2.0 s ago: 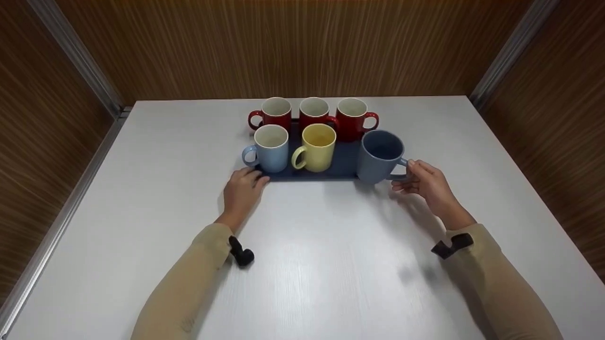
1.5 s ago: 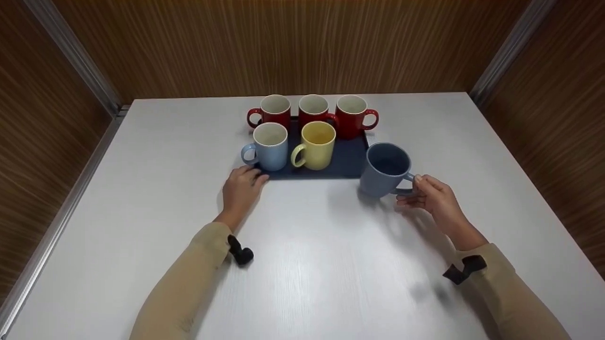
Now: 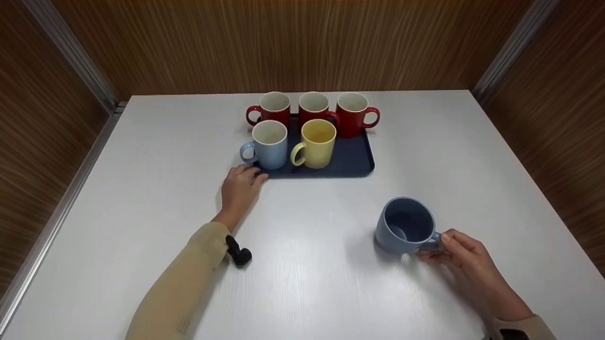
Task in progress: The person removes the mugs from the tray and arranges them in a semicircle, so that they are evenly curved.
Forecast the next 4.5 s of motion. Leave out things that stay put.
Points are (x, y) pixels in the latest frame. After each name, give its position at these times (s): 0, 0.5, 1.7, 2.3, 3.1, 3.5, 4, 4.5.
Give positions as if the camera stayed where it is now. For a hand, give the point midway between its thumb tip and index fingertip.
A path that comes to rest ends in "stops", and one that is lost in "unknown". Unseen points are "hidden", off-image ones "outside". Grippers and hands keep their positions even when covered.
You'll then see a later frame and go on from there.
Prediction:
dark blue mug: (405, 226) (411, 236) (410, 246) stops
right hand: (445, 241) (451, 250) (449, 253) (456, 233) (442, 203) (437, 189) (430, 171) (417, 157)

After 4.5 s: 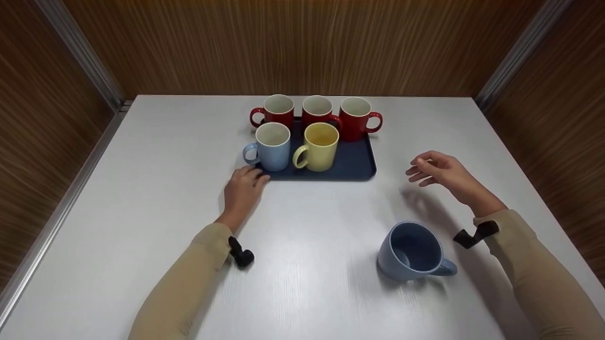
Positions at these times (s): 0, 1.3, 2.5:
right hand: (419, 162) (394, 131) (382, 118)

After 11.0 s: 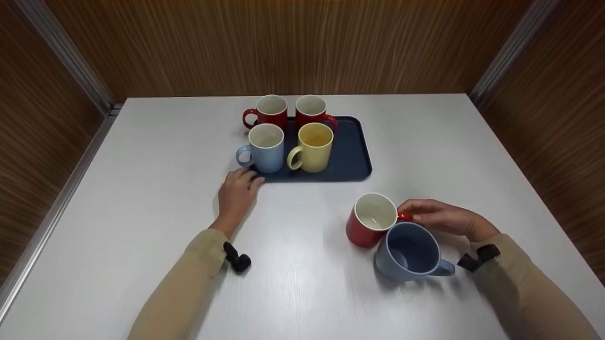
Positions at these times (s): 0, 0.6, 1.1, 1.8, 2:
right hand: (410, 216) (416, 199) (415, 185) (401, 153) (396, 148)

